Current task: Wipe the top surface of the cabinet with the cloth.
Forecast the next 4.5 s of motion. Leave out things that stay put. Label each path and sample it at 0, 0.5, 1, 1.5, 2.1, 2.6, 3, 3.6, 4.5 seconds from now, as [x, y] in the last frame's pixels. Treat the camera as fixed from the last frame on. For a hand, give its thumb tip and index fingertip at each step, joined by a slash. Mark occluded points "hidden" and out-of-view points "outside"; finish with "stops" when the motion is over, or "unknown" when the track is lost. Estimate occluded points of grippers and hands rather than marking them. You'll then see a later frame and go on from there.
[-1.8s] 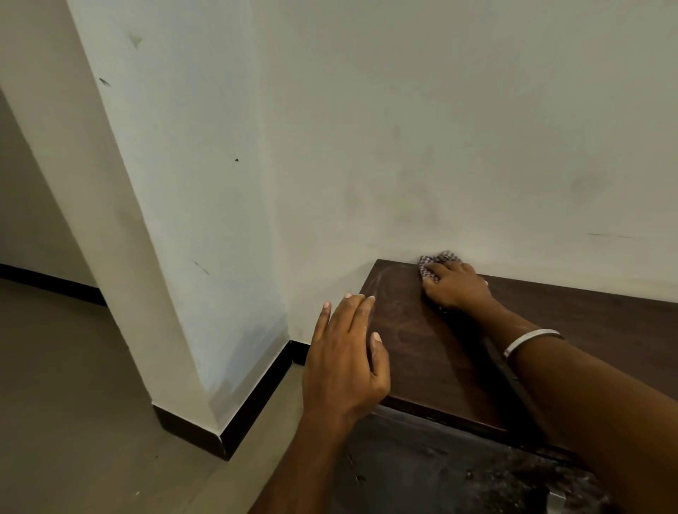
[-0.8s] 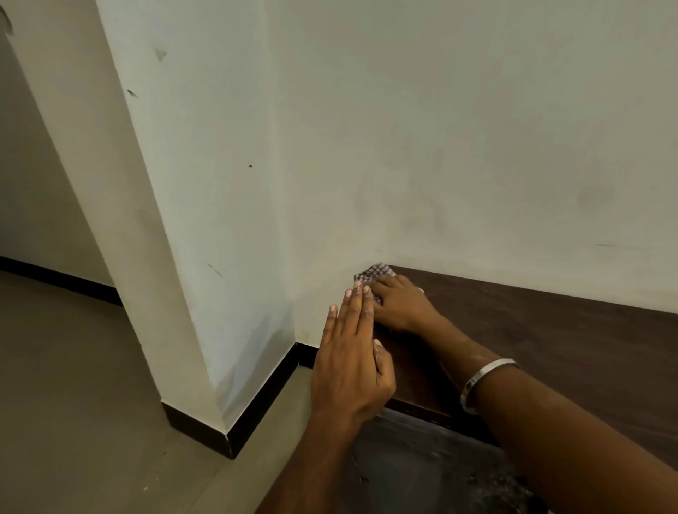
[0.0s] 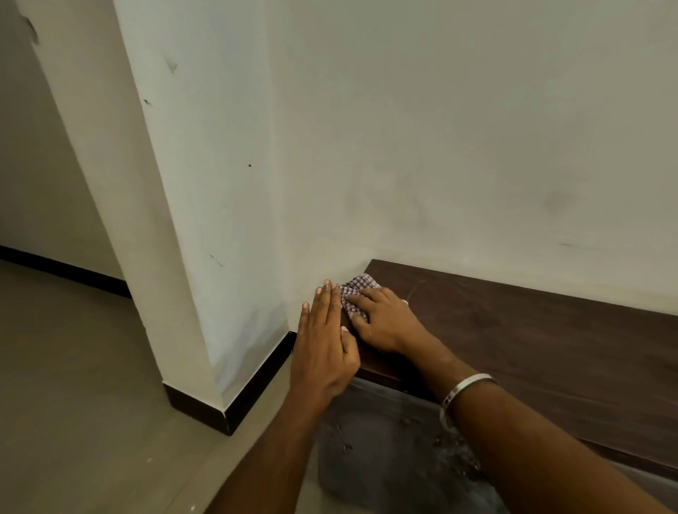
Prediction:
checkered cloth: [358, 290] [336, 335] [339, 373] [412, 376] outside [376, 281] [535, 282] [525, 299] outside
left hand: [344, 327]/[334, 284] [308, 344]/[298, 297] [311, 355]/[301, 301] [360, 361]/[349, 305] [379, 342]/[370, 302] [373, 320]/[362, 282] [374, 324]/[366, 284] [378, 324]/[365, 287] [485, 360]/[466, 309]
right hand: [352, 312]/[347, 292] [341, 391]/[324, 328] [362, 416]/[320, 368] [445, 382]/[415, 330] [631, 385]/[646, 366] [356, 302]/[352, 288] [520, 291]/[514, 283] [499, 314]/[493, 301] outside

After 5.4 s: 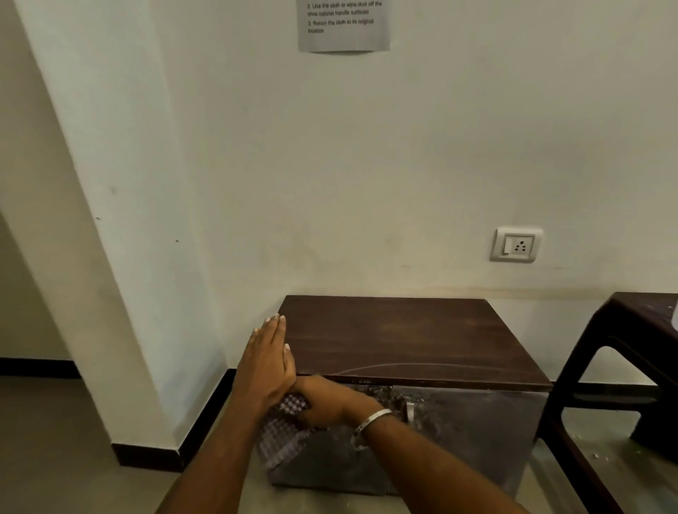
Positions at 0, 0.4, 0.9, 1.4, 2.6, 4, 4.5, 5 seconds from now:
checkered cloth: [283, 429] [369, 367] [544, 323] [482, 360] [334, 368] [220, 393] [217, 403] [350, 365]
left hand: [286, 345]/[280, 314] [344, 339]/[345, 306] [362, 341]/[360, 311] [351, 353]/[348, 327] [322, 379]/[322, 331] [213, 391]/[213, 351] [219, 423]/[221, 359] [345, 361]/[346, 349]
right hand: [299, 412]/[283, 391] [389, 359]/[365, 333] [541, 342]/[545, 330] [461, 386]/[459, 355] [347, 369]/[332, 344] [231, 400]/[214, 401] [221, 415]/[204, 397] [355, 349]/[349, 325]

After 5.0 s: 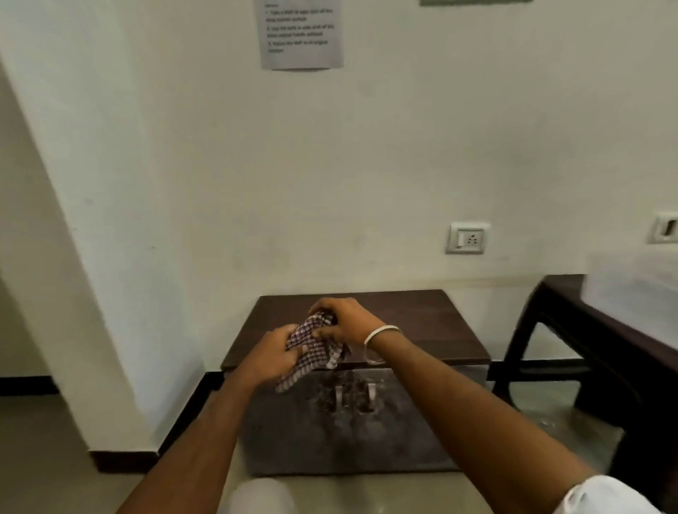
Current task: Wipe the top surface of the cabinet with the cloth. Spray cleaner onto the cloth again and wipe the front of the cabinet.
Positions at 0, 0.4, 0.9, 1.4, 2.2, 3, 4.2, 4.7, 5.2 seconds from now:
checkered cloth: [312, 348] [447, 330] [595, 276] [578, 272] [537, 253] [479, 257] [486, 264] [503, 271] [579, 249]
clear spray bottle with blue nozzle: hidden outside outside outside outside [541, 356] [566, 399] [613, 382] outside
left hand: [308, 345]/[309, 335] [461, 316]/[454, 313] [602, 257]/[579, 253] [578, 252]/[578, 250] [516, 219]/[545, 235] [466, 225]/[495, 239] [469, 233]/[498, 244] [487, 241]/[514, 252] [568, 219]/[596, 228]
right hand: [316, 333]/[312, 313] [443, 294]/[439, 281] outside outside outside [498, 287]/[504, 297] [514, 334]/[520, 335] [556, 314]/[559, 314] outside

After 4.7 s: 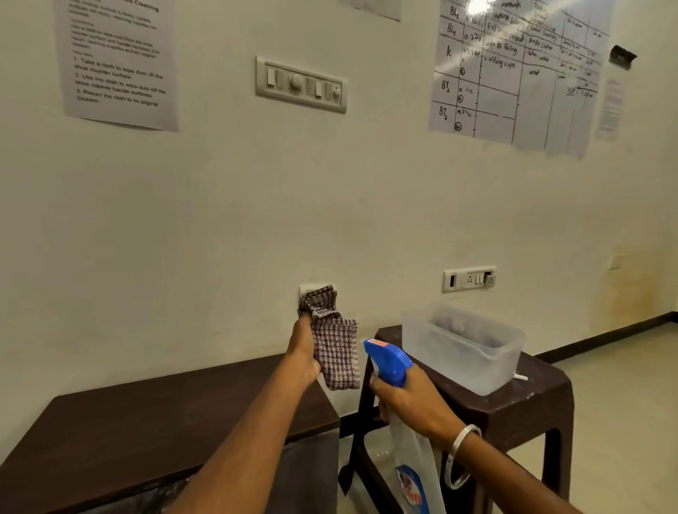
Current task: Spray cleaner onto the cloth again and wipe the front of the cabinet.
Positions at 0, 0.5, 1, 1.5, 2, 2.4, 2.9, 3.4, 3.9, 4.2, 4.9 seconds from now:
checkered cloth: [333, 338] [386, 313] [427, 291] [399, 314] [354, 357] [351, 388] [284, 453] [228, 486] outside outside outside
clear spray bottle with blue nozzle: [408, 441] [452, 299] [474, 261] [482, 299] [480, 314] [480, 314] [480, 314] hidden hidden hidden hidden
left hand: [318, 310]/[340, 319] [376, 288]/[395, 295] [420, 264]/[432, 272] [393, 288]/[404, 298] [379, 325]/[365, 337] [363, 379]/[361, 353] [271, 436]/[297, 417] [187, 504]/[215, 466] outside [206, 503]/[212, 510] [211, 496]/[220, 506]
right hand: [370, 378]/[374, 377] [427, 230]/[435, 245] [466, 199]/[474, 211] [473, 257]/[483, 269] [474, 254]/[532, 250] [351, 335]/[338, 362] [256, 415]/[242, 423] [229, 457]/[220, 456] [217, 509]/[224, 490] [223, 495]/[223, 490] [224, 483]/[222, 493]

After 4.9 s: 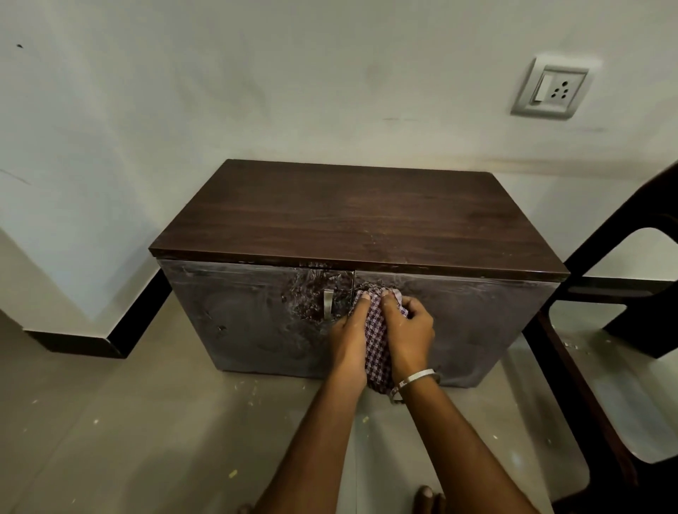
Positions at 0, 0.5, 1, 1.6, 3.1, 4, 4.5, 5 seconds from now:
checkered cloth: [377, 334] [375, 332] [376, 335] [371, 349] [353, 351] [324, 328] [323, 354] [322, 348]
left hand: [374, 299]/[382, 312] [368, 296]/[377, 306] [369, 299]/[378, 308] [366, 313]/[370, 319] [348, 323]/[351, 325] [318, 295]/[324, 301] [320, 319]/[327, 325] [320, 313]/[326, 316]
right hand: [389, 292]/[385, 300] [387, 291]/[385, 303] [389, 297]/[386, 311] [386, 313]/[383, 317] [366, 324]/[370, 322] [336, 287]/[340, 296] [335, 318]/[336, 316] [331, 313]/[335, 310]

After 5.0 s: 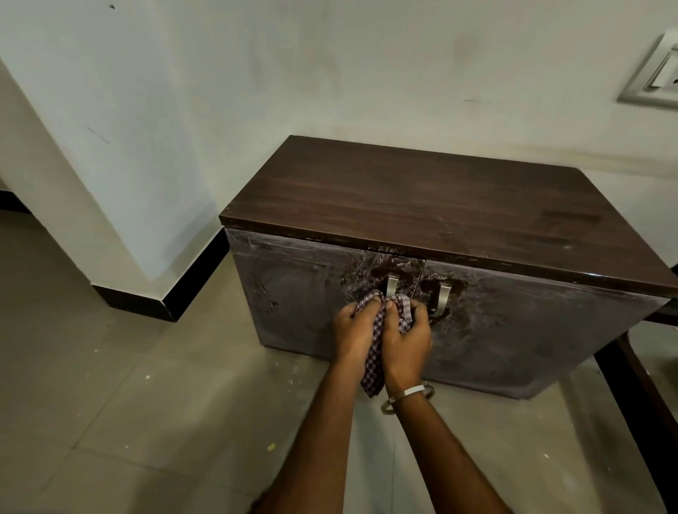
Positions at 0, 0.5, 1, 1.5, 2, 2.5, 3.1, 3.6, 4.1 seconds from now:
checkered cloth: [378, 337] [376, 336] [377, 342] [380, 324] [458, 264] outside outside outside outside
left hand: [379, 300]/[383, 304] [375, 304]/[376, 311] [374, 311]/[373, 315] [376, 283]/[375, 287] [448, 197]/[441, 204] outside unknown
right hand: [393, 302]/[396, 299] [391, 309]/[398, 308] [386, 311]/[392, 314] [381, 302]/[385, 297] [463, 258]/[466, 228] outside unknown

